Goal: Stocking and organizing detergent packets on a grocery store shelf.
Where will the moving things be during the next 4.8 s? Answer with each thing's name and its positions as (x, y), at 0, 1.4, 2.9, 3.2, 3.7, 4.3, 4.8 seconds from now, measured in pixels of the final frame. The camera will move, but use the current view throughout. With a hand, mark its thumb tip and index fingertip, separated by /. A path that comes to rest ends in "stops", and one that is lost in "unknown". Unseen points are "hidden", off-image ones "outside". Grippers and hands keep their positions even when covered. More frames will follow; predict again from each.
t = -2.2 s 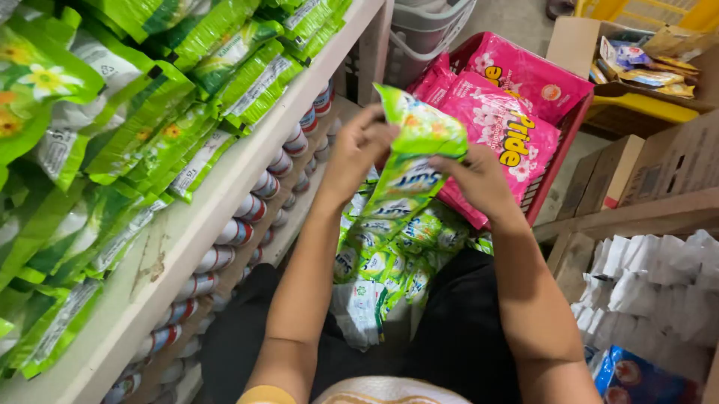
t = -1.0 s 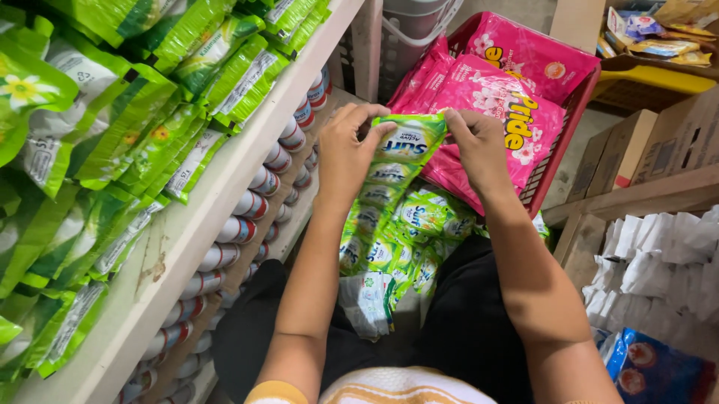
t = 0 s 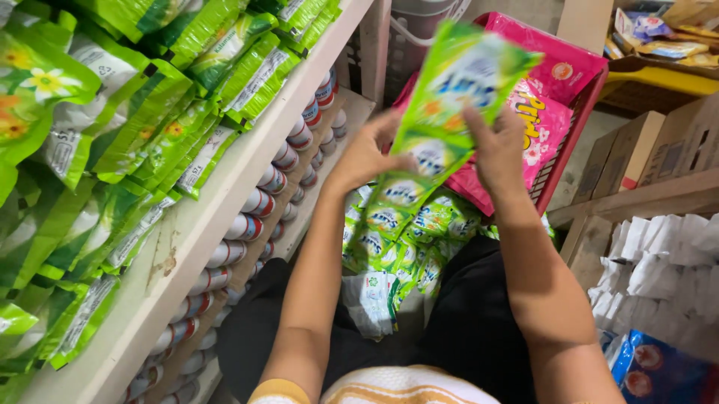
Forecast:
green Surf detergent sachet strip: (433, 151) (396, 138) (403, 127) (390, 136) (399, 135) (407, 134) (410, 136)
left hand: (413, 161)/(411, 121) (385, 111)/(376, 99) (396, 123)/(386, 107) (373, 114)/(359, 104) (382, 114)/(395, 110) (404, 127)/(373, 100) (404, 135)/(381, 106)
right hand: (462, 112)/(456, 106) (404, 153)/(412, 112) (425, 140)/(432, 108) (412, 154)/(415, 125) (426, 141)/(413, 126) (433, 126)/(408, 132) (427, 132)/(411, 134)

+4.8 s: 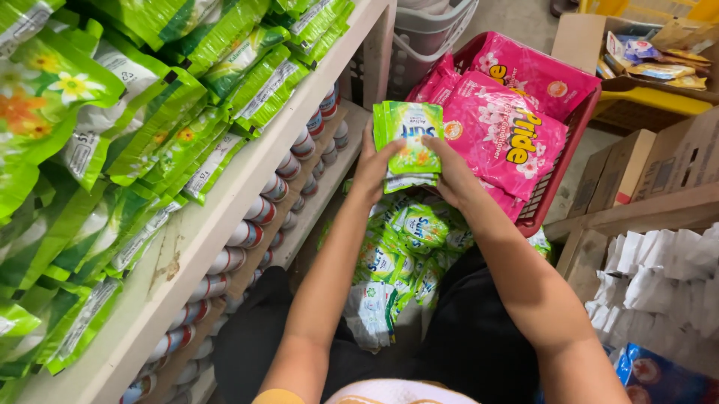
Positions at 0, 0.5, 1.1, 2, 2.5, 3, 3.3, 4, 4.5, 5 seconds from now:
green Surf detergent sachet strip: (409, 144) (415, 129) (414, 130) (428, 130) (432, 143) (436, 156) (434, 160) (429, 150) (424, 151) (414, 149)
left hand: (403, 142)/(380, 114) (399, 122)/(391, 101) (425, 145)/(390, 105) (436, 171)/(424, 129) (434, 171)/(423, 127) (443, 178)/(434, 136) (412, 144)/(431, 140) (413, 146)/(429, 141) (419, 148)/(418, 136) (387, 134)/(396, 124)
right hand: (426, 139)/(410, 141) (429, 129)/(427, 112) (441, 123)/(442, 101) (445, 123)/(477, 77) (446, 123)/(460, 121) (465, 113)/(466, 121) (461, 115)/(465, 122) (445, 124)/(428, 130) (440, 131)/(420, 153) (426, 133)/(422, 126)

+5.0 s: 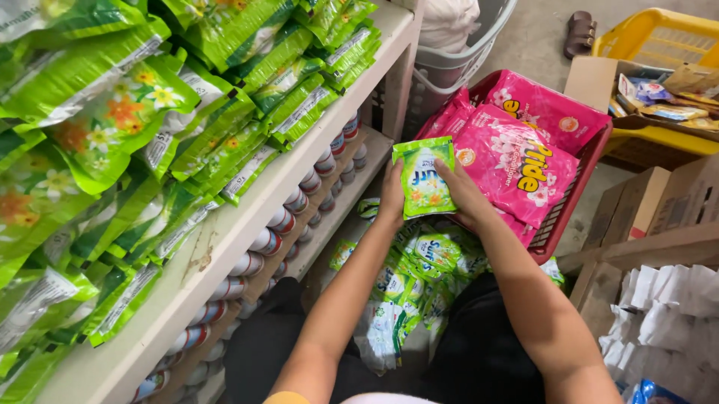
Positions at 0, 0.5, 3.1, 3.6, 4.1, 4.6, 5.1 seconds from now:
green Surf detergent sachet strip: hidden hidden (362, 284) (362, 284) (362, 284) (362, 284) (360, 266)
left hand: (400, 160)/(410, 151) (420, 186)/(401, 162) (357, 88)/(269, 3) (374, 105)/(306, 27) (379, 206)/(367, 170) (356, 270)/(353, 247) (362, 272)/(362, 249)
right hand: (439, 162)/(434, 155) (432, 174)/(427, 167) outside unknown

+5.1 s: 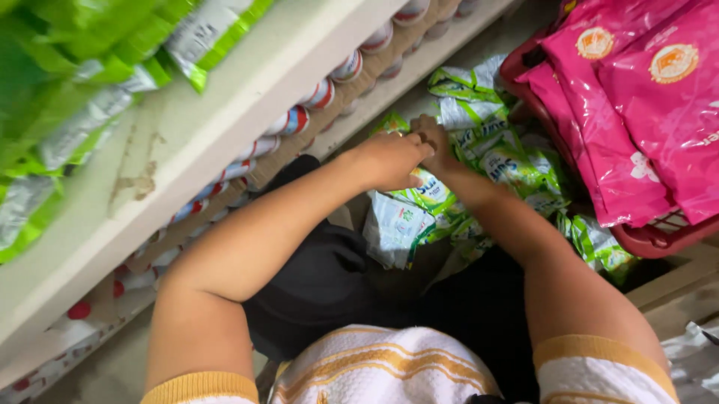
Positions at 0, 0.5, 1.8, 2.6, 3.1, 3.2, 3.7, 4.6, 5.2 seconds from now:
green Surf detergent sachet strip: (425, 185) (407, 233) hidden hidden (533, 392) (535, 385) outside outside hidden
left hand: (417, 185)/(428, 154) (430, 173)/(450, 119) (488, 175)/(497, 150) (482, 163)/(475, 150) (478, 229)/(445, 219) (476, 217)/(448, 210) (475, 190)/(454, 188) (505, 249)/(517, 196) (432, 163)/(423, 127)
right hand: (403, 145)/(407, 133) (389, 173)/(391, 140) (546, 171)/(541, 152) (598, 192)/(625, 197) (601, 218)/(621, 211) (597, 202)/(618, 192) (539, 198)/(562, 181) (583, 207)/(602, 187) (461, 202)/(448, 187)

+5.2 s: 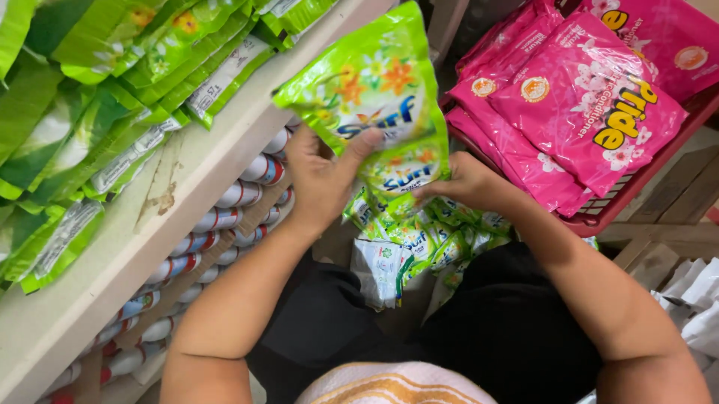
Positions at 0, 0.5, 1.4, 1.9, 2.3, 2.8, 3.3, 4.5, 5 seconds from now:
green Surf detergent sachet strip: (388, 129) (391, 153) (447, 143) (435, 134) (404, 147) (431, 151) (441, 148) (408, 112) (449, 139)
left hand: (375, 139)/(364, 118) (369, 125)/(345, 100) (422, 145)/(431, 129) (428, 146)/(425, 123) (380, 115)/(386, 101) (405, 131)/(404, 113) (405, 138)/(435, 138) (412, 136)/(402, 115) (410, 140)/(420, 124)
right hand: (419, 194)/(407, 187) (454, 200)/(448, 203) (478, 127)/(466, 105) (458, 147)/(474, 94) (451, 202)/(441, 190) (477, 173)/(464, 142) (465, 121)/(473, 101) (432, 127)/(429, 105) (465, 132)/(471, 108)

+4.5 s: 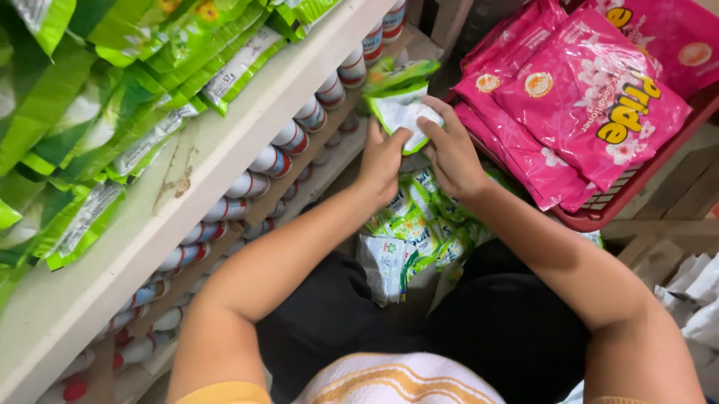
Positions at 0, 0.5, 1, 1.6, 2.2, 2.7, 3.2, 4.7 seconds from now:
green Surf detergent sachet strip: (402, 109) (442, 134) (494, 102) (423, 153) (437, 130) (431, 132) (425, 143) (436, 96)
left hand: (407, 132)/(397, 112) (405, 136)/(414, 120) (423, 142)/(420, 134) (416, 137)/(414, 135) (422, 145)/(411, 92) (414, 130)/(397, 84) (410, 121)/(409, 109) (414, 118)/(409, 101)
right hand: (425, 123)/(423, 101) (458, 126)/(463, 102) (672, 96)/(672, 41) (452, 147)/(437, 133) (459, 129)/(493, 58) (454, 137)/(458, 94) (463, 123)/(468, 110) (455, 109)/(442, 87)

